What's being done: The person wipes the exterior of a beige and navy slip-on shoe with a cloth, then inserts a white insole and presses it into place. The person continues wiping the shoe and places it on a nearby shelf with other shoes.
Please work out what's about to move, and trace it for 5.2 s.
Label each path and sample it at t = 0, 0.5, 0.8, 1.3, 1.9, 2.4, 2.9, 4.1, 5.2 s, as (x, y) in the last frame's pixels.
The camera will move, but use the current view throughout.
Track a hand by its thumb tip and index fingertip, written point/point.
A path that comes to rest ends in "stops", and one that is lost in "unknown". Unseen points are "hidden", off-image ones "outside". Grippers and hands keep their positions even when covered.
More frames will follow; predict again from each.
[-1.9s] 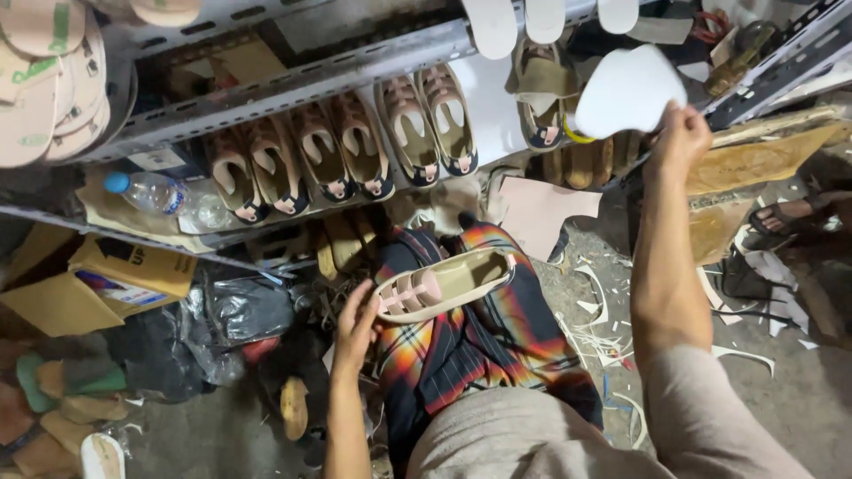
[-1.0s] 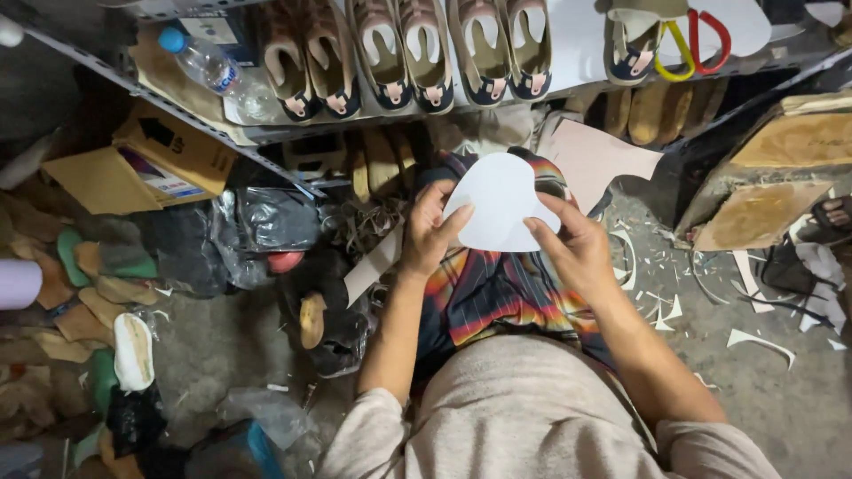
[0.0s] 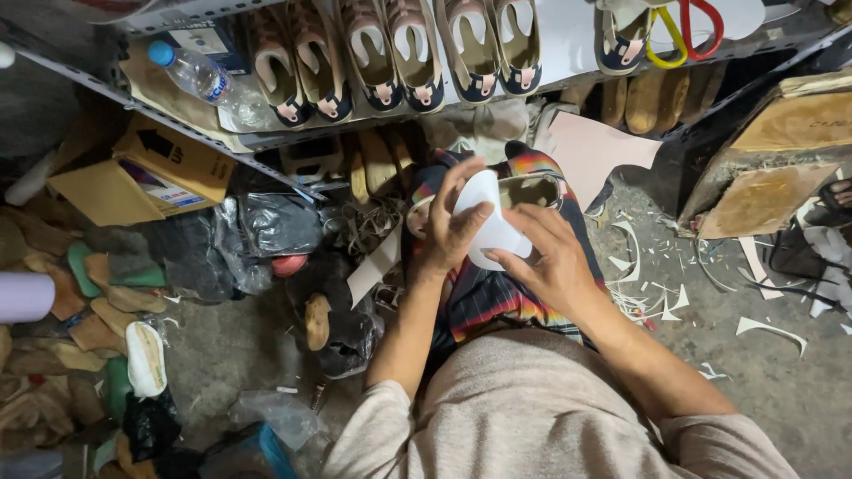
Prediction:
beige and navy slip-on shoe: (513, 200) (513, 200) (513, 200) (513, 200) (478, 213) (473, 214) (476, 213) (485, 214) (504, 212)
white paper insole insert: (487, 220) (481, 236) (482, 242) (493, 193) (502, 208) (495, 211) (495, 210) (502, 211) (504, 210)
left hand: (489, 207)/(477, 162) (475, 166)/(490, 216) (487, 168)/(503, 212) (454, 131)/(482, 132) (421, 206)/(410, 192) (420, 210)/(419, 200) (423, 212)/(420, 201) (424, 212)/(420, 200) (502, 227)/(498, 222)
right hand: (489, 253)/(501, 211) (504, 281)/(498, 243) (507, 280)/(497, 259) (531, 223)/(503, 169) (538, 225)/(520, 193) (515, 235)/(503, 198) (521, 203)/(506, 195) stops

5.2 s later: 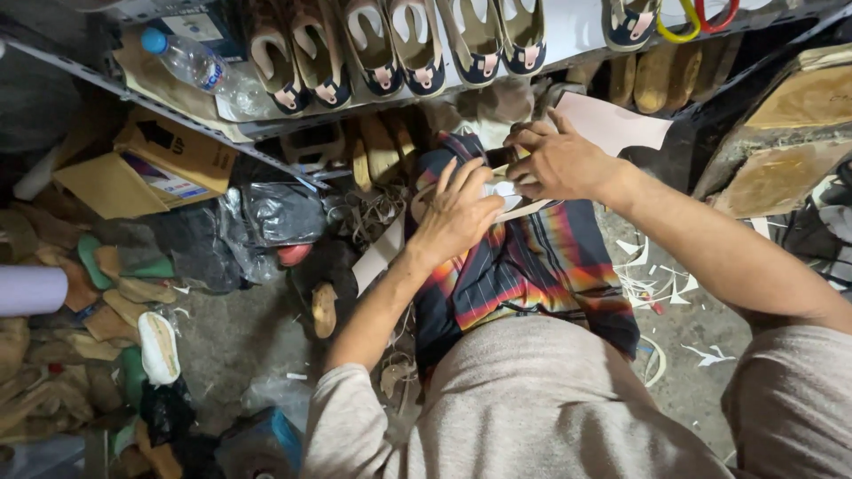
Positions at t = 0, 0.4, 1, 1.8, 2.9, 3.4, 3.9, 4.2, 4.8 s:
beige and navy slip-on shoe: (498, 197) (497, 196) (487, 201) (500, 198) (484, 197) (475, 180) (477, 195) (489, 205) (485, 196)
white paper insole insert: (503, 194) (497, 195) (493, 199) (500, 194) (487, 184) (467, 162) (486, 191) (498, 199) (508, 183)
left hand: (502, 212)/(497, 207) (497, 215)/(506, 206) (480, 232)/(472, 182) (512, 232)/(502, 208) (440, 217)/(412, 178) (386, 177)/(442, 173) (409, 253)/(393, 163) (457, 279)/(419, 174) (485, 249)/(438, 173)
right hand: (521, 193)/(513, 180) (511, 192)/(502, 182) (507, 203)/(506, 198) (509, 188)/(508, 165) (557, 159)/(543, 152) (561, 197)/(560, 150) (607, 185)/(583, 165) (599, 181)/(584, 154) (534, 177)/(549, 186)

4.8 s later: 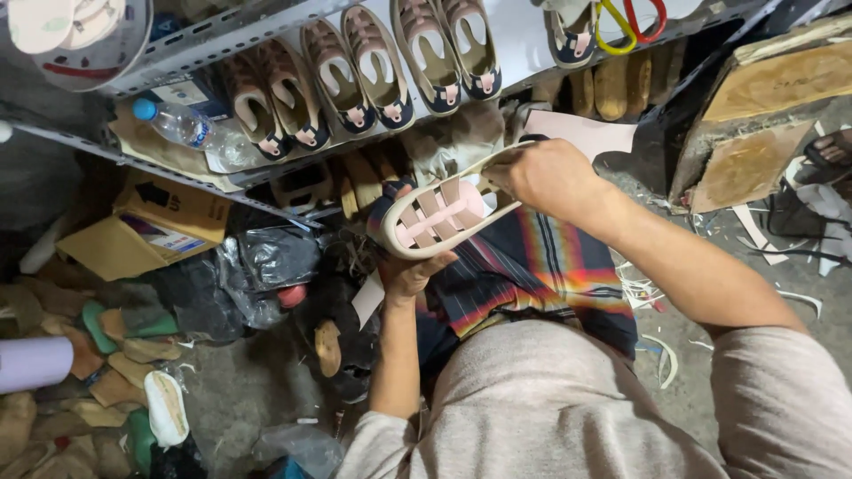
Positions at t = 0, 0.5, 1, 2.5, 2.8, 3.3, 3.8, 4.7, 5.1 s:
beige and navy slip-on shoe: (463, 208) (446, 199) (445, 162) (428, 146) (418, 144) (422, 160) (410, 163) (412, 165) (429, 161)
white paper insole insert: (485, 194) (451, 186) (421, 143) (410, 130) (401, 128) (406, 145) (406, 147) (403, 152) (412, 145)
beige wiping cloth: (568, 9) (568, 9) (568, 9) outside outside (482, 135) (468, 156) (480, 158) (506, 138)
left hand: (470, 257)/(417, 192) (400, 205)/(396, 189) (375, 172)/(430, 161) (413, 163)/(442, 140) (407, 161)/(434, 139) (421, 172)/(431, 159) (433, 168)/(434, 157) (432, 173)/(429, 160) (417, 177)/(434, 154)
right hand: (507, 186)/(523, 192) (496, 167)/(492, 162) (482, 199)/(502, 134) (536, 23)/outside outside (503, 162)/(490, 134) (483, 191)/(468, 166) (485, 185)/(471, 152) (522, 163)/(505, 132)

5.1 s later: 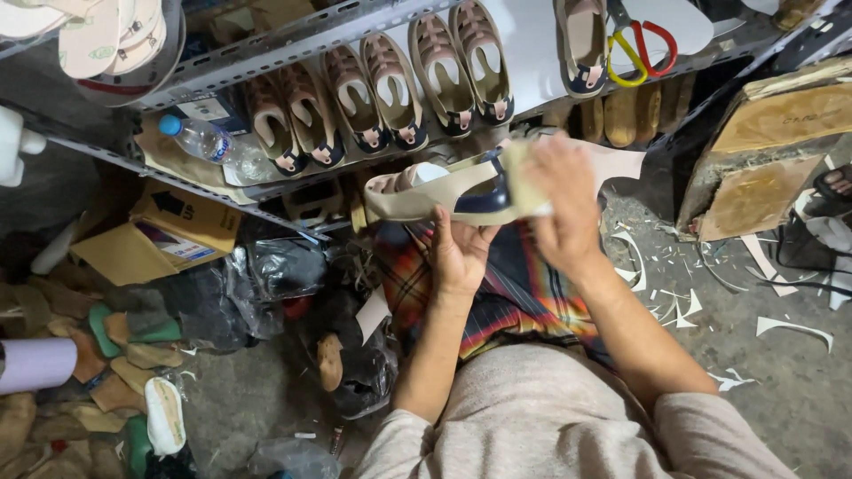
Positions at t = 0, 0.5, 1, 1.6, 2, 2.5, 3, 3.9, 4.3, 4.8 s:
beige and navy slip-on shoe: (446, 189) (455, 189) (453, 195) (458, 196) (460, 195) (457, 193) (453, 188) (458, 209) (456, 209) (467, 210)
white paper insole insert: (430, 173) (441, 166) (447, 169) (456, 173) (459, 173) (453, 173) (448, 172) (461, 187) (458, 184) (470, 182)
beige wiping cloth: (526, 177) (502, 208) (495, 208) (498, 199) (505, 199) (588, 119) (631, 49) (626, 56) stops
left hand: (434, 204)/(451, 182) (416, 195)/(452, 174) (421, 195)/(457, 179) (424, 206)/(462, 194) (431, 208)/(474, 202) (410, 227)/(472, 205) (421, 220)/(475, 199) (430, 211)/(463, 203) (426, 199)/(460, 191) (435, 184)/(480, 190)
right hand: (538, 197)/(523, 166) (517, 221)/(495, 204) (505, 235)/(484, 205) (514, 217)/(498, 196) (518, 213)/(501, 194) (602, 116)/(604, 109) (663, 47)/(664, 50) (494, 217)/(495, 201) (492, 217)/(475, 203) (499, 227)/(467, 221)

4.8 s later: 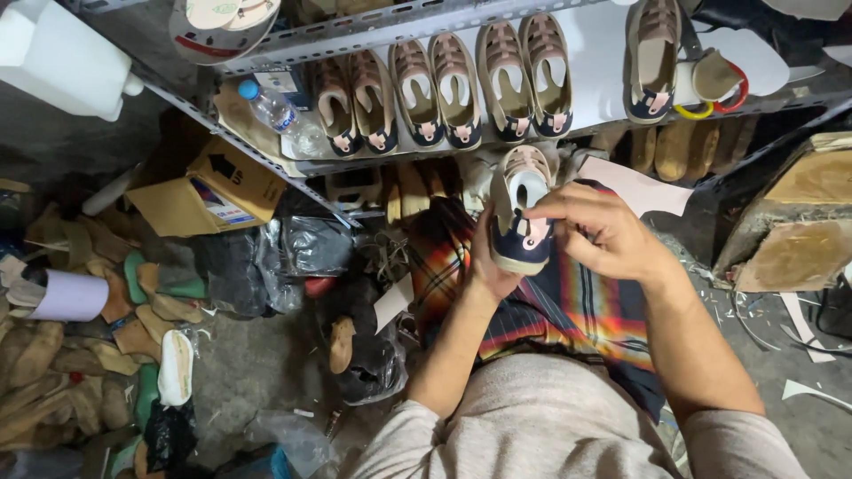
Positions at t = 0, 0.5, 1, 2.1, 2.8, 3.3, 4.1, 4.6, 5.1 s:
beige and navy slip-on shoe: (522, 209) (511, 208) (527, 215) (527, 215) (529, 220) (534, 225) (526, 217) (526, 219) (516, 209)
white paper insole insert: (526, 185) (518, 188) (530, 193) (529, 193) (528, 192) (529, 194) (531, 195) (527, 202) (517, 190)
left hand: (492, 182)/(533, 194) (481, 195)/(520, 197) (493, 197)/(540, 214) (499, 193)/(537, 217) (502, 198)/(538, 222) (507, 205)/(537, 229) (497, 195)/(544, 217) (484, 231)/(521, 241) (511, 222)/(538, 226)
right hand: (556, 228)/(526, 217) (553, 238)/(540, 236) (550, 239)/(531, 212) (560, 231)/(552, 207) (553, 227)/(536, 209) (542, 235)/(556, 224) (566, 186)/(546, 174) (605, 155)/(573, 142) (608, 152)/(586, 152)

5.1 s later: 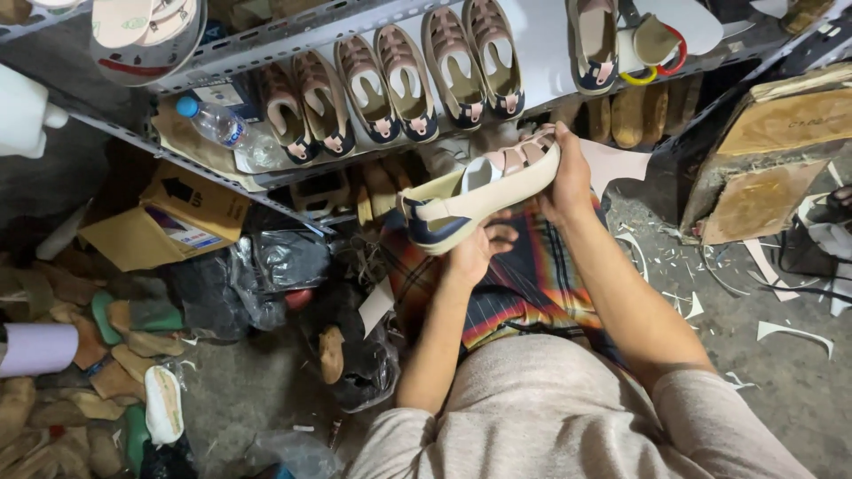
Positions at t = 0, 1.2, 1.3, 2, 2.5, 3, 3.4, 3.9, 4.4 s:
beige and navy slip-on shoe: (479, 193) (468, 191) (467, 191) (474, 167) (486, 177) (480, 173) (483, 178) (494, 187) (499, 187)
white paper insole insert: (478, 174) (462, 178) (461, 178) (475, 151) (490, 161) (483, 162) (487, 165) (493, 174) hidden
left hand: (476, 207)/(504, 207) (478, 210)/(458, 180) (475, 212)/(454, 180) (444, 177)/(490, 167) (453, 179)/(493, 170) (446, 174)/(487, 166) (449, 175)/(490, 169) (450, 189)/(490, 190) (473, 185)/(509, 188)
right hand: (559, 124)/(540, 128) (562, 153)/(545, 136) (564, 153)/(546, 134) (522, 206)/(514, 203) (493, 180)/(489, 168) (498, 188)/(493, 171) (502, 193)/(502, 177) (508, 196)/(512, 188) (508, 193)/(493, 182)

